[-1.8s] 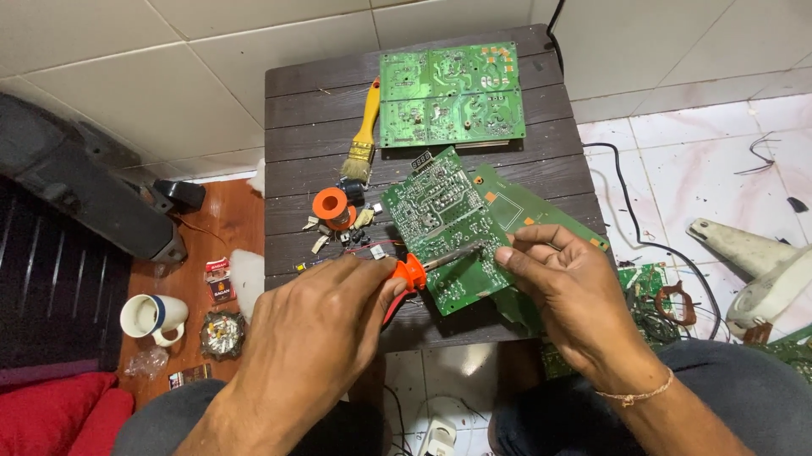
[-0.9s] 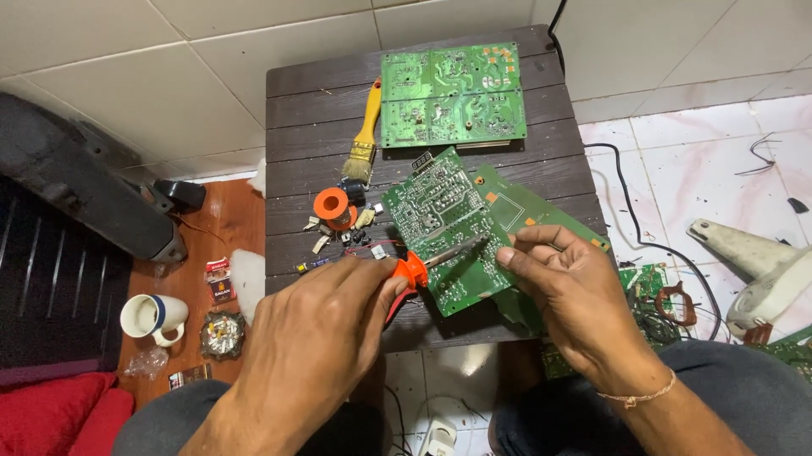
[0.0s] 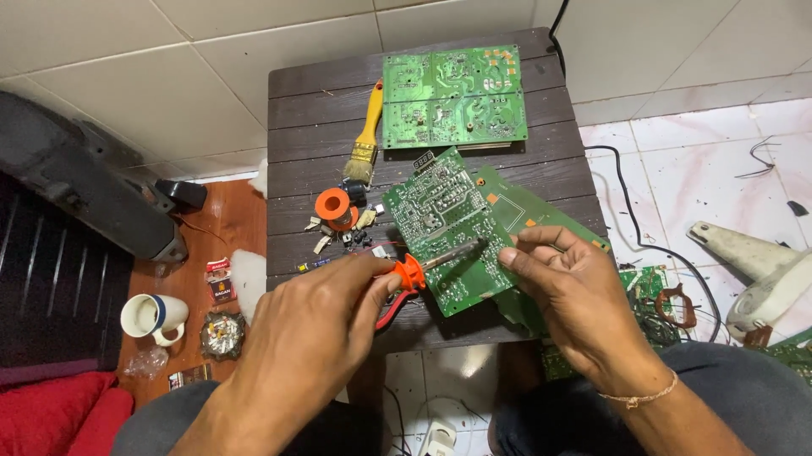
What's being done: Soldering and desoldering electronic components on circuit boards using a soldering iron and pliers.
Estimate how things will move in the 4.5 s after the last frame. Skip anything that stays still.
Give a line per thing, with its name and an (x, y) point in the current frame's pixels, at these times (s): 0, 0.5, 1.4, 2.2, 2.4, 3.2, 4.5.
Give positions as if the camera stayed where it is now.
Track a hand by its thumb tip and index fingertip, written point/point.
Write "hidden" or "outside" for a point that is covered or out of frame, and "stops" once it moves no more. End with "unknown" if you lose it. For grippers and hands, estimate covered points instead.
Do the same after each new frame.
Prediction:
left hand: (394, 285)/(389, 274) (385, 275)/(386, 285) (394, 279)/(399, 269) (406, 291)/(399, 293) (407, 294)/(398, 295) (406, 295)/(385, 282) (403, 292)/(384, 278)

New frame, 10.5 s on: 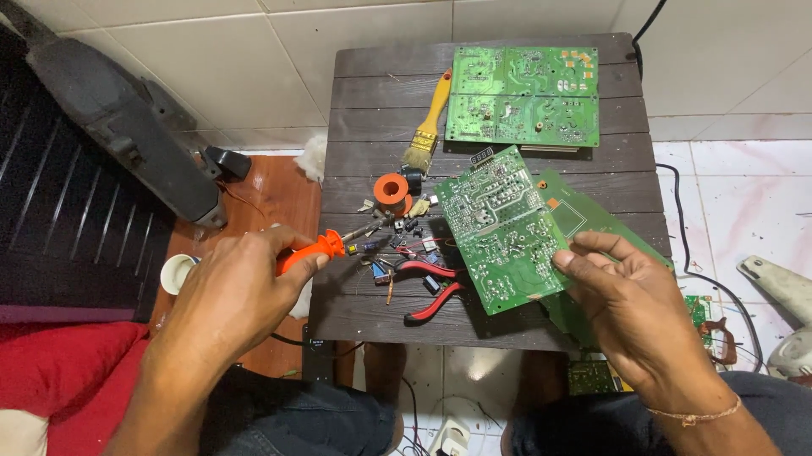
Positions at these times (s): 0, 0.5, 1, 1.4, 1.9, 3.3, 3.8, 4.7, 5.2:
orange-handled soldering iron: (327, 246) (327, 242) (329, 246) (328, 243) (327, 243) (333, 241) (335, 241) (408, 263) (449, 268)
left hand: (323, 257)/(306, 254) (323, 255)/(307, 253) (323, 261)/(305, 253) (323, 256)/(304, 252) (323, 258)/(302, 250) (331, 254)/(310, 248) (331, 254)/(307, 255) (397, 264)/(393, 299) (436, 270)/(423, 296)

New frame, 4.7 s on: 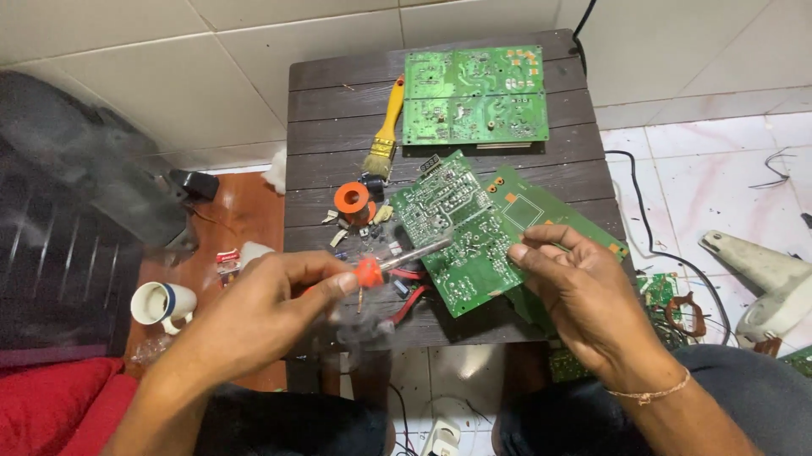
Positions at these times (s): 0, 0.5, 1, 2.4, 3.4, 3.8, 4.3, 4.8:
orange-handled soldering iron: (367, 272) (407, 274) (408, 273) (408, 277) stops
green circuit board with small digit display: (457, 233) (457, 236) (456, 238) (451, 251) stops
left hand: (355, 275)/(355, 310) (393, 277)/(385, 304) (394, 278)/(388, 301) (396, 287)/(386, 298) (399, 297)/(394, 281) stops
right hand: (517, 252)/(529, 235) (520, 254)/(528, 235) (519, 258)/(526, 239) (513, 261)/(519, 243) stops

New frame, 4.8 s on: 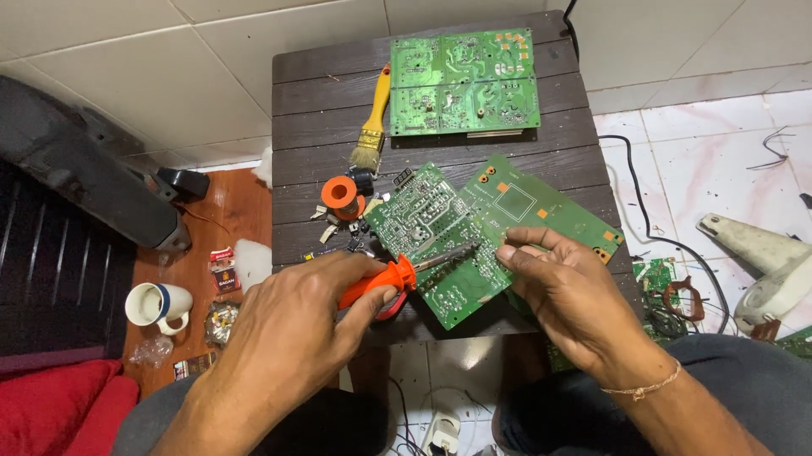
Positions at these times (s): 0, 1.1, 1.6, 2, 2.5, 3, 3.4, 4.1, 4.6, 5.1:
left hand: (388, 290)/(380, 279) (390, 298)/(385, 283) (398, 304)/(377, 294) (393, 299)/(378, 289) (375, 296)/(386, 278) (370, 300)/(392, 270) (367, 295)/(383, 276) (369, 294)/(381, 279) (390, 305)/(377, 284) (382, 305)/(365, 302)

